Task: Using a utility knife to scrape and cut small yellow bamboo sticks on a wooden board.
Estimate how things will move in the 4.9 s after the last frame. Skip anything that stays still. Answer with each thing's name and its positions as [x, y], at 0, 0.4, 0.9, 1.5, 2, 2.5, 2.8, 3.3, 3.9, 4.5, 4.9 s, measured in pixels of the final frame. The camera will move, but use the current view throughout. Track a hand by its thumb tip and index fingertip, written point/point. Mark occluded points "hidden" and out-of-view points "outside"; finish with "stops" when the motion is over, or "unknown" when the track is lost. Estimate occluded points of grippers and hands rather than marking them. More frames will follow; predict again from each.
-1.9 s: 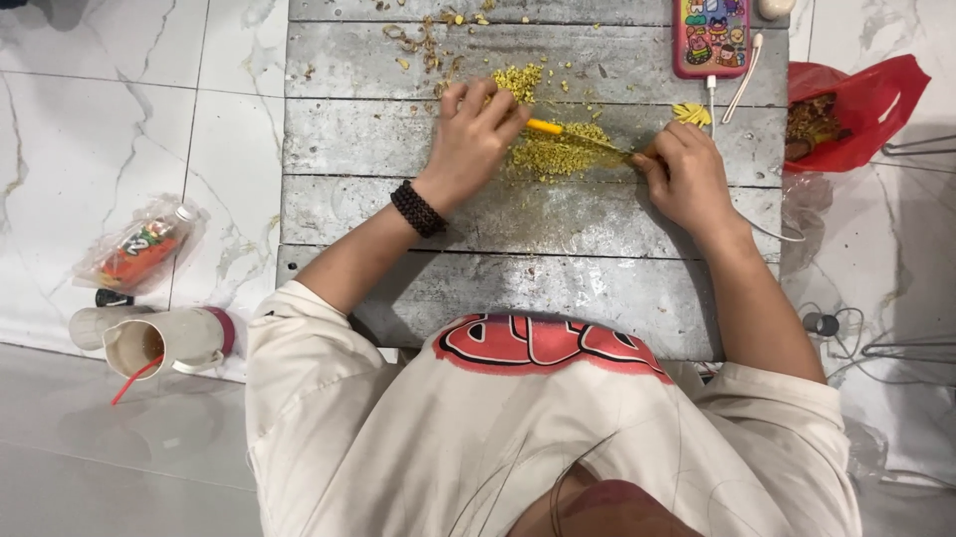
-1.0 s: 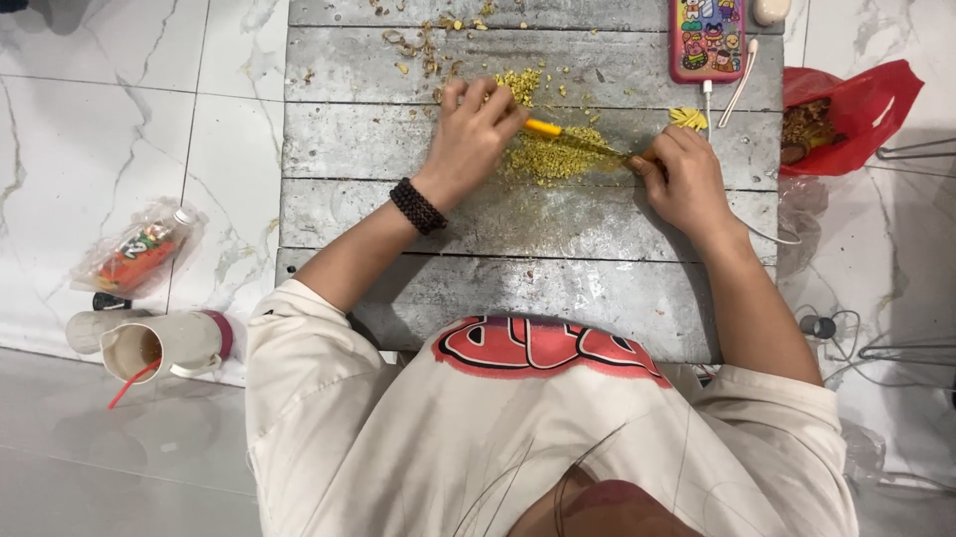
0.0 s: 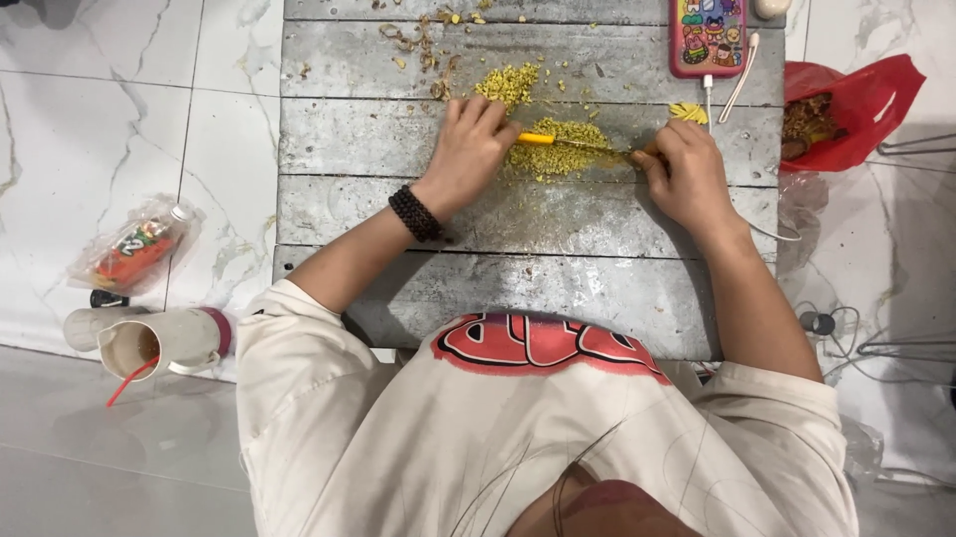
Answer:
yellow-handled knife: [559, 142] [560, 141] [557, 150] [560, 150] [554, 149] [575, 103] [555, 143] [554, 151] [554, 165] [563, 168] [551, 166]
left hand: [510, 147]/[517, 126] [510, 143]/[522, 123] [503, 144]/[511, 147] [515, 148]/[516, 148] [498, 146]/[508, 148] [535, 85]/[542, 60] [500, 143]/[518, 120] [503, 146]/[508, 142] [505, 174]/[507, 168] [517, 177]/[519, 174] [498, 165]/[503, 164]

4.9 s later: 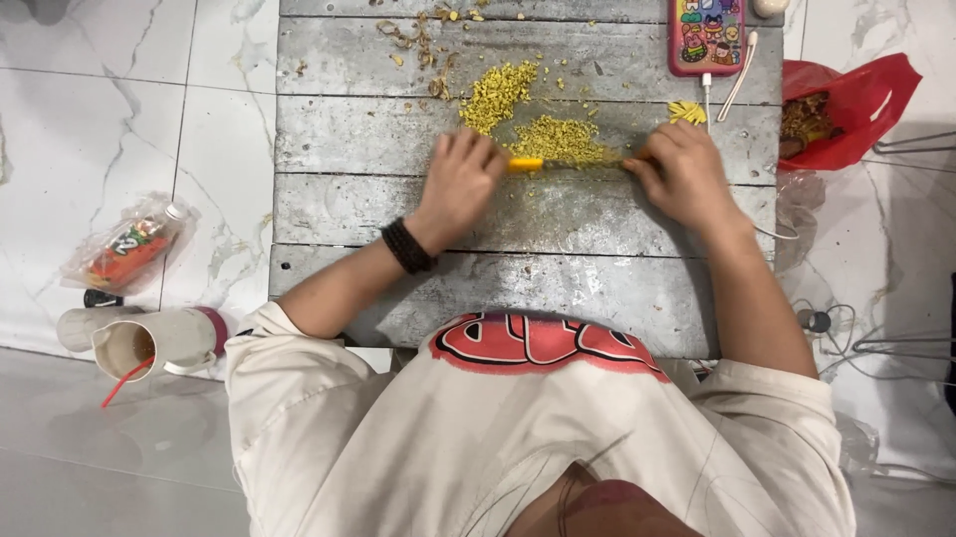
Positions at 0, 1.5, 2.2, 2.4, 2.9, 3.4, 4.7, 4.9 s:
yellow-handled knife: [548, 164] [554, 143] [559, 134] [556, 136] [564, 124] [566, 128] [548, 149] [549, 148]
left hand: [495, 163]/[500, 162] [502, 143]/[522, 116] [515, 132]/[523, 111] [512, 137]/[519, 117] [522, 123]/[528, 101] [518, 120]/[531, 102] [497, 144]/[505, 143] [508, 147]/[508, 143]

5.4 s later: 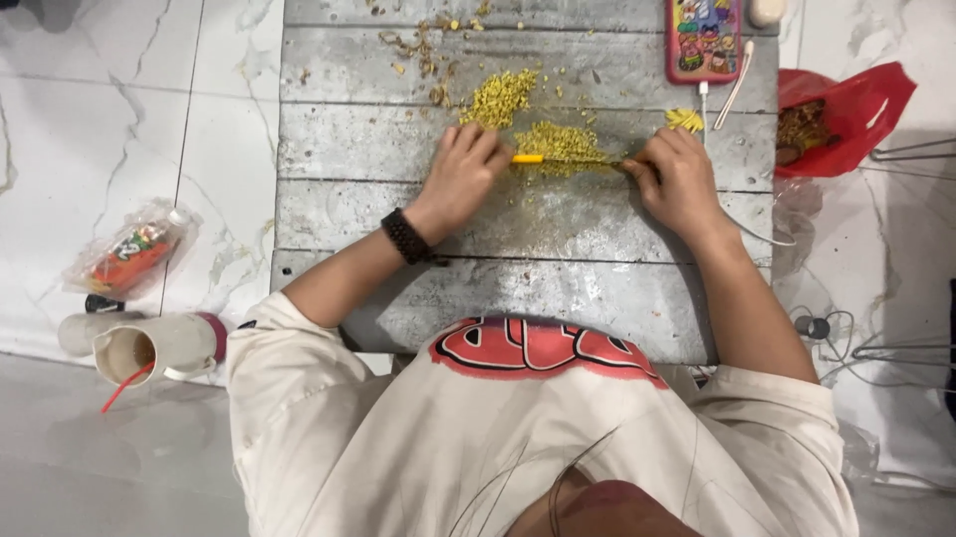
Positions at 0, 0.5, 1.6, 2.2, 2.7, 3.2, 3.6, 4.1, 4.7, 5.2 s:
yellow-handled knife: [548, 160] [541, 163] [539, 158] [540, 152] [542, 149] [550, 141] [550, 138] [560, 124] [558, 127] [566, 115]
left hand: [505, 165]/[506, 158] [497, 163]/[498, 167] [490, 152]/[495, 150] [492, 148]/[501, 148] [492, 154]/[508, 130] [506, 136]/[517, 118] [510, 141]/[519, 118] [524, 122]/[533, 96] [511, 118]/[525, 105] [525, 104]/[532, 85]
right hand: [625, 162]/[642, 165] [620, 165]/[635, 166] [607, 171]/[632, 174] [615, 165]/[635, 168] [616, 165]/[632, 171] [619, 166]/[634, 173] [620, 164]/[637, 170] [623, 162]/[640, 168] stops

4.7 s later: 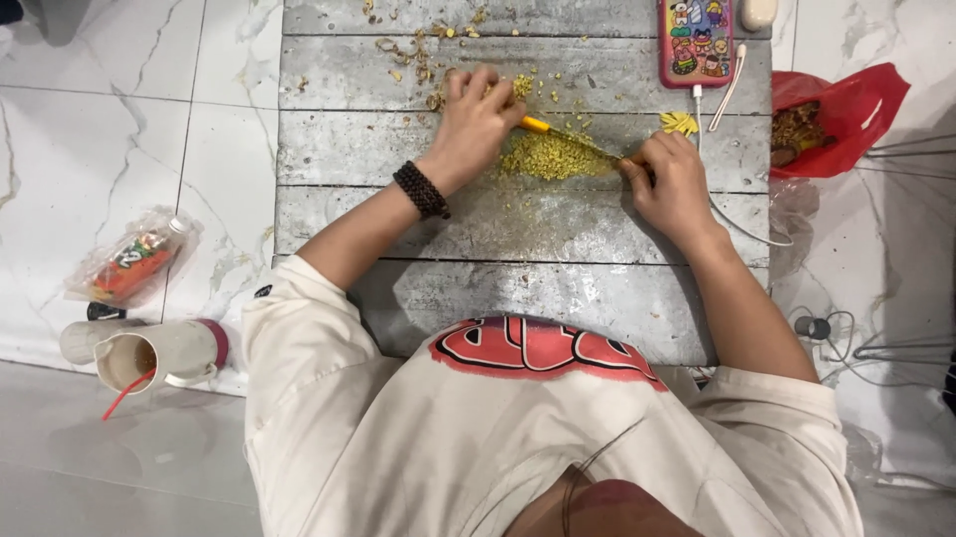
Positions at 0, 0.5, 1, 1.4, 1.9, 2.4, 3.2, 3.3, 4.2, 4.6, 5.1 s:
yellow-handled knife: [554, 131] [562, 120] [583, 72] [539, 103] [521, 115] [535, 143] [536, 162] [542, 157] [543, 162] [540, 162] [524, 158]
left hand: [508, 123]/[521, 110] [521, 109]/[528, 91] [552, 53]/[552, 39] [499, 86]/[514, 68] [468, 126]/[478, 109] [492, 148]/[497, 132] [493, 164]/[495, 161] [500, 153]/[501, 153] [505, 158]/[506, 157] [496, 162]/[502, 158] [483, 180]/[491, 176]
right hand: [623, 163]/[640, 171] [624, 163]/[644, 173] [632, 135]/[639, 144] [584, 172]/[594, 173] [594, 108]/[598, 107] [600, 151]/[608, 149] [611, 158]/[624, 162] [611, 161]/[624, 163] [613, 163]/[625, 166] [613, 160]/[625, 165] [561, 195]/[556, 155]

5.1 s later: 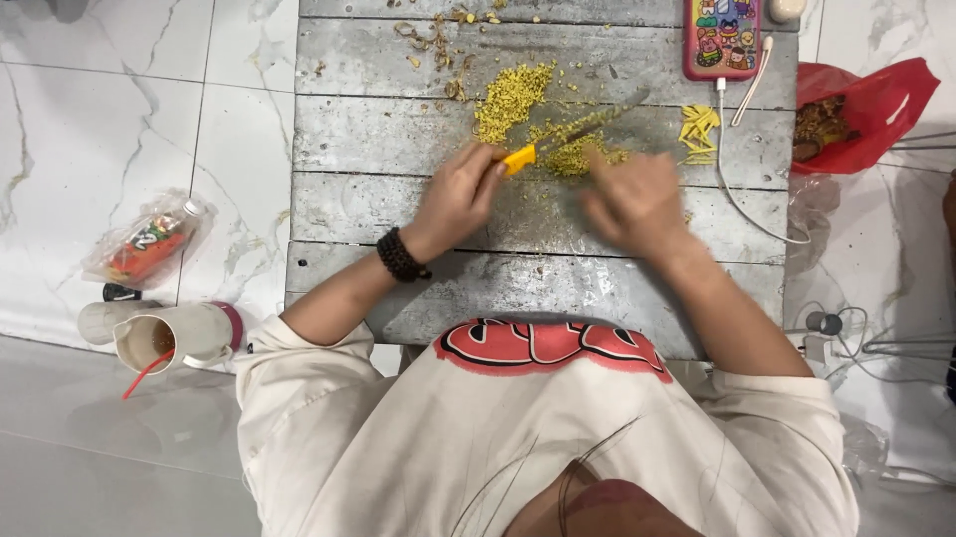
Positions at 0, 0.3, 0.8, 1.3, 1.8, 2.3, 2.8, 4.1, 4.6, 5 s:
yellow-handled knife: [545, 148] [532, 180] [512, 170] [510, 178] [520, 185] [540, 194] [544, 181] [548, 151] [547, 149] [554, 143]
left hand: [503, 170]/[511, 165] [490, 204]/[502, 196] [479, 195]/[478, 181] [473, 203]/[466, 206] [476, 200]/[471, 207] [496, 212]/[510, 198] [499, 187]/[502, 181] [496, 152]/[507, 150] [500, 147]/[511, 147] [511, 138]/[519, 128]
right hand: [582, 187]/[580, 147] [543, 209]/[547, 153] [560, 206]/[569, 151] [555, 202]/[558, 144] [574, 199]/[575, 151] [626, 180]/[627, 165] [621, 176]/[636, 177] [623, 165]/[637, 166] [625, 159]/[637, 160] [634, 160]/[633, 155]

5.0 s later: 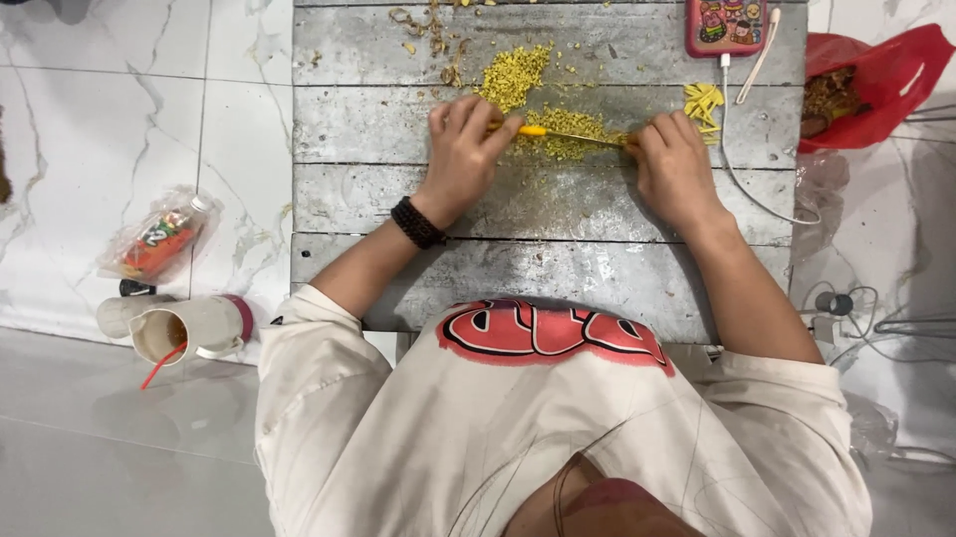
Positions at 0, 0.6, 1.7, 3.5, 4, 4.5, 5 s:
yellow-handled knife: [551, 133] [557, 133] [560, 124] [547, 138] [468, 143] [468, 143] hidden
phone in pink cartoon case: [726, 25] [726, 25] [726, 25] hidden hidden [698, 50] [709, 59]
left hand: [510, 128]/[517, 117] [513, 138]/[522, 118] [513, 119]/[537, 101] [510, 134]/[522, 111] [666, 91]/[675, 11] [653, 111]/[637, 84] [629, 147]/[643, 115]

